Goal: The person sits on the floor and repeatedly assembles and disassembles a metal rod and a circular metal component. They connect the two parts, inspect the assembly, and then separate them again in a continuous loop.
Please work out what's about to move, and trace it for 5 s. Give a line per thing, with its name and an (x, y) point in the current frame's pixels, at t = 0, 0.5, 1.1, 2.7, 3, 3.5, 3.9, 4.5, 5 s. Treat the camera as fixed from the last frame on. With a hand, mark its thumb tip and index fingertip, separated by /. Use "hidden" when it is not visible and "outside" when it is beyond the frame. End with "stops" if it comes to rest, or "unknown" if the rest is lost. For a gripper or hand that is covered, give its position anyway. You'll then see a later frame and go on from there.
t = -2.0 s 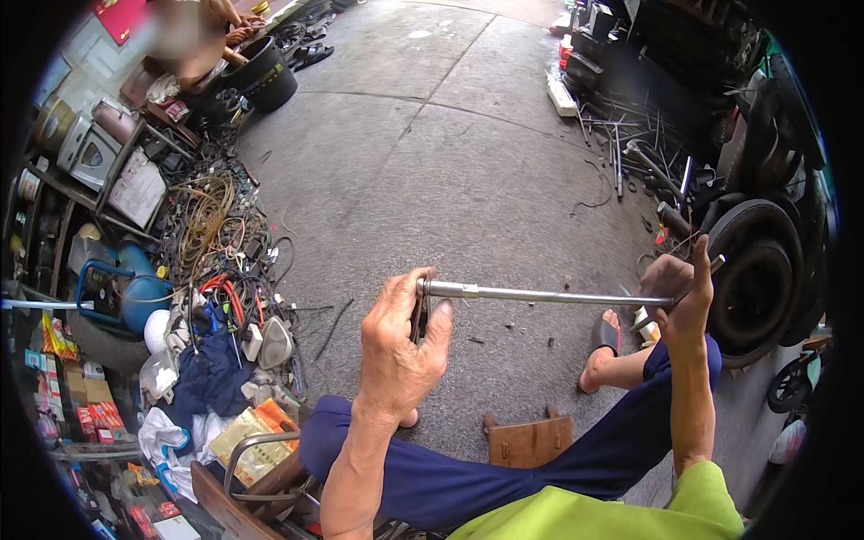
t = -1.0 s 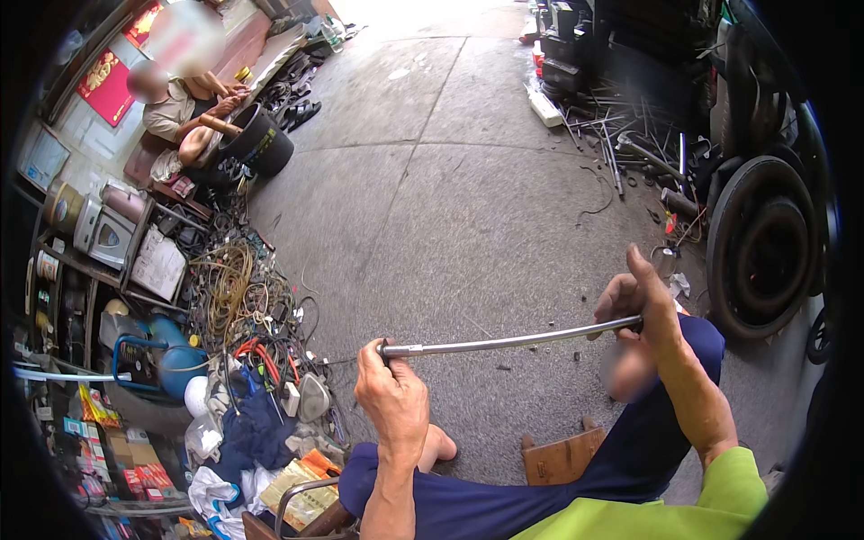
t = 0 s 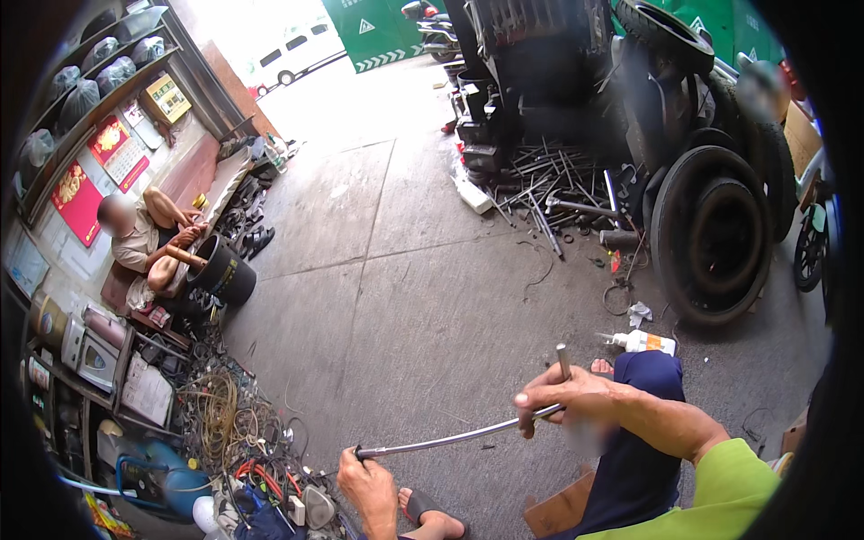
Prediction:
T-handle metal socket wrench: (466, 436) (462, 437) (459, 438) (440, 444) (431, 438) (514, 306) (413, 376) (523, 474) (542, 479)
round black metal horn with bracket: (359, 456) (352, 458) (349, 460) (348, 464) (335, 464) (347, 457) (352, 451) (352, 466) (360, 462)
left hand: (364, 464)/(358, 456) (358, 457)/(352, 452) (357, 459)/(352, 454) (350, 470)/(343, 461) (338, 468)/(333, 461) (348, 455)/(347, 451) (357, 450)/(353, 446) (358, 463)/(353, 459) (362, 460)/(359, 458)
right hand: (517, 401)/(525, 424) (513, 398)/(522, 425) (509, 397)/(520, 424) (522, 383)/(526, 424) (541, 328)/(555, 404) (581, 284)/(586, 341) (555, 306)/(567, 379) (516, 490)/(538, 471) (546, 497)/(555, 477)

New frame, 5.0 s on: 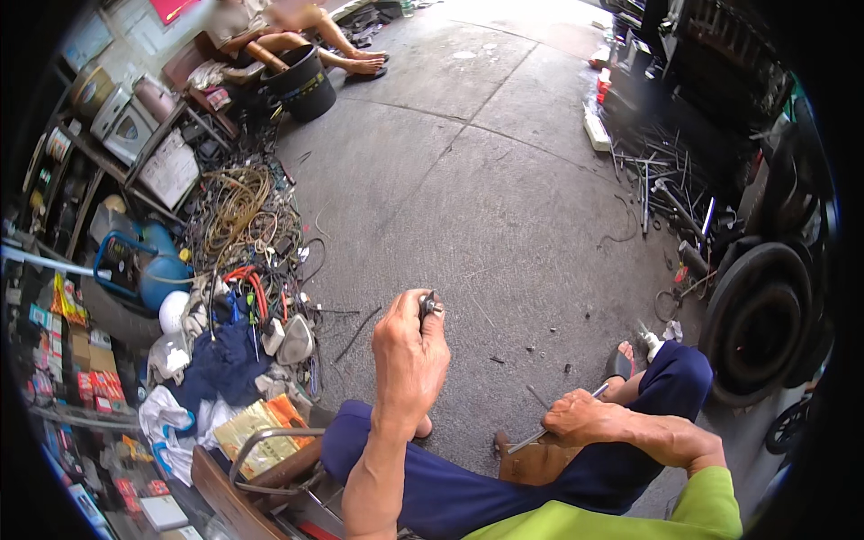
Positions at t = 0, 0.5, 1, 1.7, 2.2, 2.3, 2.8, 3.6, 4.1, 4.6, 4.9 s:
T-handle metal socket wrench: (551, 421) (535, 416) (541, 410) (566, 348) (562, 303) (560, 307) (569, 335) (593, 253) (557, 341) stops
round black metal horn with bracket: (428, 308) (450, 307) (453, 301) (438, 301) (447, 307) (441, 302) (463, 310) (393, 312) (479, 342) stops
left hand: (434, 306)/(429, 302) (451, 307)/(445, 300) (457, 307)/(451, 300) (444, 299)/(439, 295) (413, 267)/(434, 269) (397, 263)/(419, 264) (424, 274)/(438, 274) (350, 281)/(365, 285) (461, 297)/(478, 309) stops
right hand: (545, 441)/(562, 426) (526, 427)/(543, 424) (528, 419)/(535, 426) (606, 336)/(593, 346) (641, 303)/(616, 314) (635, 309)/(612, 319) (607, 329)/(588, 340) (653, 282)/(632, 280) (594, 333)/(577, 341) (589, 336)/(578, 352) (585, 338)/(575, 355)

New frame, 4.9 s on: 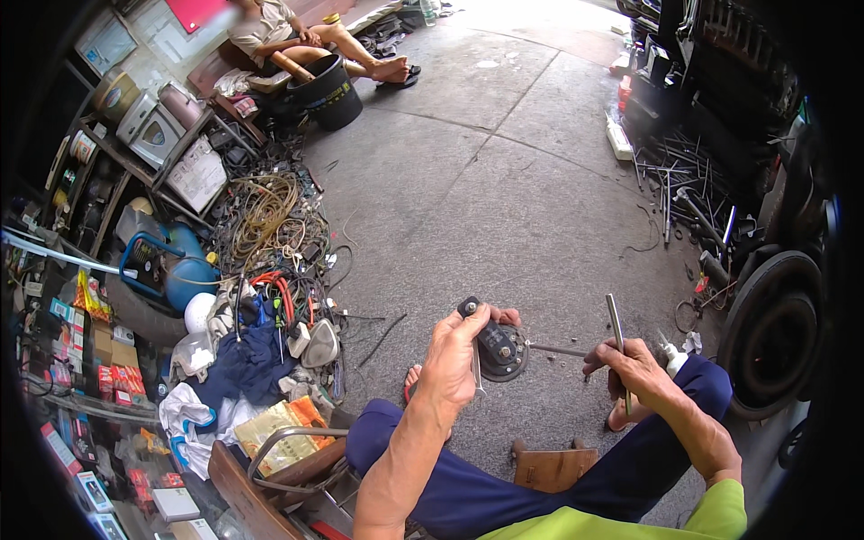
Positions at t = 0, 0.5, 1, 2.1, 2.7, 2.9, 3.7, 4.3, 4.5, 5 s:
T-handle metal socket wrench: (570, 352) (567, 353) (571, 354) (568, 363) (566, 365) (564, 367) (569, 372) (579, 402) (616, 398) (603, 400)
round black metal horn with bracket: (499, 351) (485, 343) (490, 319) (512, 322) (512, 322) (514, 321) (521, 322) (543, 340) (548, 346) (561, 363)
left hand: (486, 305)/(501, 316) (461, 295)/(479, 306) (504, 313)/(504, 304) (526, 317)/(523, 315) (526, 315)/(524, 312) (526, 316)/(525, 313) (529, 318)/(527, 314) (545, 352)/(534, 350) (666, 378)/(667, 371) (774, 407)/(781, 404)
right hand: (601, 348)/(591, 364) (604, 347)/(593, 364) (597, 357)/(593, 364) (596, 362)/(592, 377) (593, 363)/(587, 379) (592, 365)/(587, 381) (587, 372)/(582, 387) (577, 411)/(583, 409) (590, 418)/(589, 416) (586, 408)/(583, 406)

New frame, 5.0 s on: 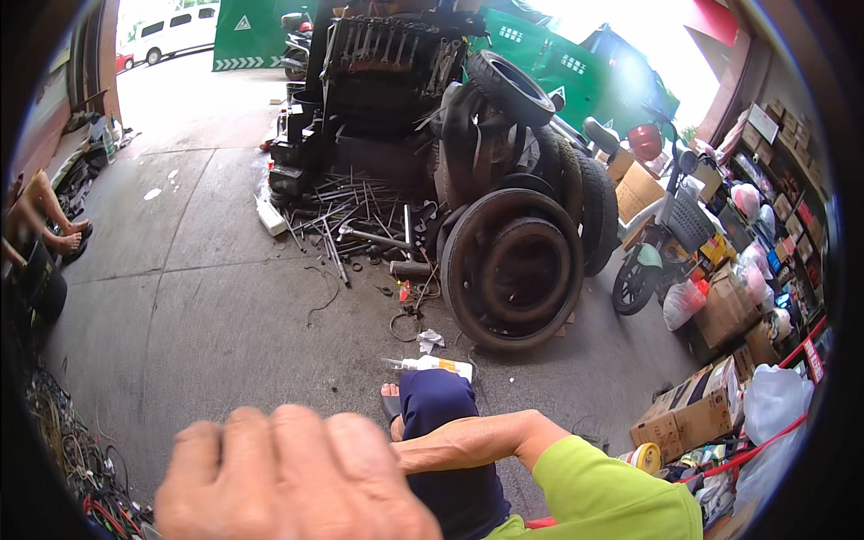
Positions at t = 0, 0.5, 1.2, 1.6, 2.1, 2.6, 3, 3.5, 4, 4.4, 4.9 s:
round black metal horn with bracket: (221, 485) (225, 501) (211, 490) (228, 481) (229, 482) (160, 508) (167, 514) (175, 515) (176, 513) (180, 513) (194, 515)
left hand: (343, 467)/(333, 469) (221, 503)/(219, 499) (218, 492)/(217, 497) (235, 483)/(231, 491) (236, 483)/(234, 489) (134, 489)/(142, 480) (138, 492)/(150, 485) (149, 491)/(162, 485) (153, 490)/(165, 485) (154, 488)/(167, 489) (154, 484)/(172, 495)
right hand: (346, 477)/(343, 476) (349, 477)/(355, 479) (358, 477)/(365, 474) (363, 485)/(371, 482) (360, 488)/(369, 487) (356, 480)/(362, 478) stops

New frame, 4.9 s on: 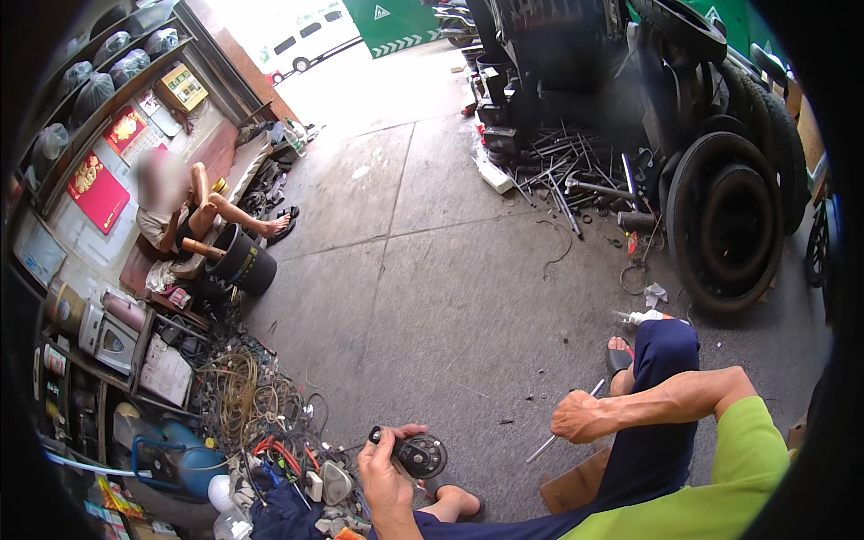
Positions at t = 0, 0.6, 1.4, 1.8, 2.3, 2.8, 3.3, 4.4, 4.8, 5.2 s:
T-handle metal socket wrench: (567, 421) (588, 421) (588, 424) (585, 422) (587, 421) (589, 417) (589, 413) (596, 403) stops
round black metal horn with bracket: (420, 455) (444, 451) (451, 452) (450, 456) (453, 455) (464, 459) (322, 399) (514, 443) (518, 450) (519, 450)
left hand: (386, 427)/(402, 436) (416, 421)/(431, 431) (427, 426)/(441, 430) (429, 428)/(447, 432) (434, 427)/(452, 431) (452, 428)/(471, 434) (300, 378)/(315, 381) (516, 410)/(528, 420) (522, 419)/(534, 428) (527, 421)/(538, 429)
right hand: (569, 430)/(574, 429) (583, 433)/(590, 431) (582, 438)/(592, 437) (583, 433)/(591, 432) (585, 432)/(591, 429) (589, 430)/(597, 427) (591, 423)/(599, 420) (597, 412)/(604, 411) stops

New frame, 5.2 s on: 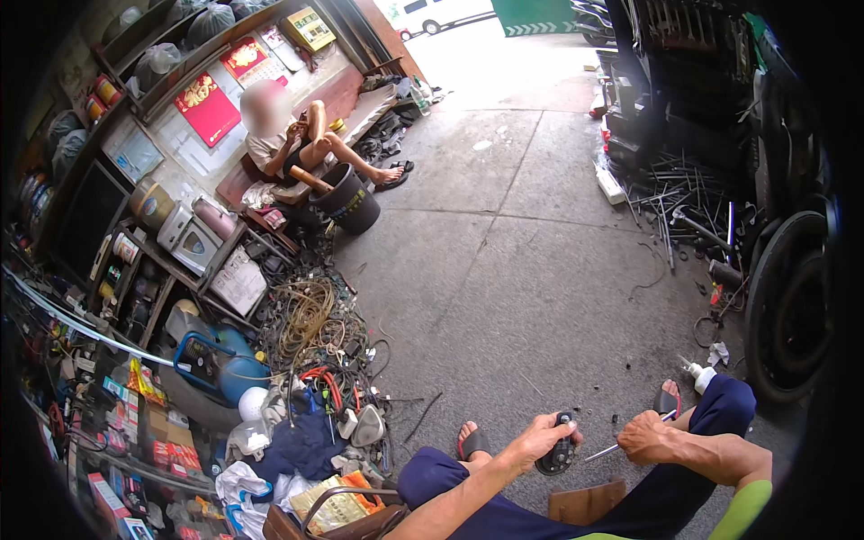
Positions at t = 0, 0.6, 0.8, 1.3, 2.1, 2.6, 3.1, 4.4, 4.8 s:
T-handle metal socket wrench: (630, 437) (632, 439) (634, 437) (617, 369) (644, 381) (602, 380) (573, 356) (577, 347) (600, 299)
round black metal horn with bracket: (556, 450) (554, 446) (549, 440) (479, 368) (465, 345) (450, 349) (456, 353) (488, 380) (479, 377)
left hand: (575, 424)/(580, 436) (571, 418)/(576, 430) (561, 408)/(568, 419) (480, 352)/(484, 352) (473, 338)/(470, 341) (452, 338)/(455, 339) (460, 344)/(460, 345) (475, 355)/(486, 358) (469, 354)/(479, 356)
right hand: (631, 449)/(638, 448) (633, 449)/(639, 448) (633, 447)/(640, 445) (657, 352)/(649, 353) (640, 373)/(654, 370) (640, 354)/(637, 363) (660, 335)/(644, 349) (660, 333)/(645, 343) (695, 303)/(679, 309)

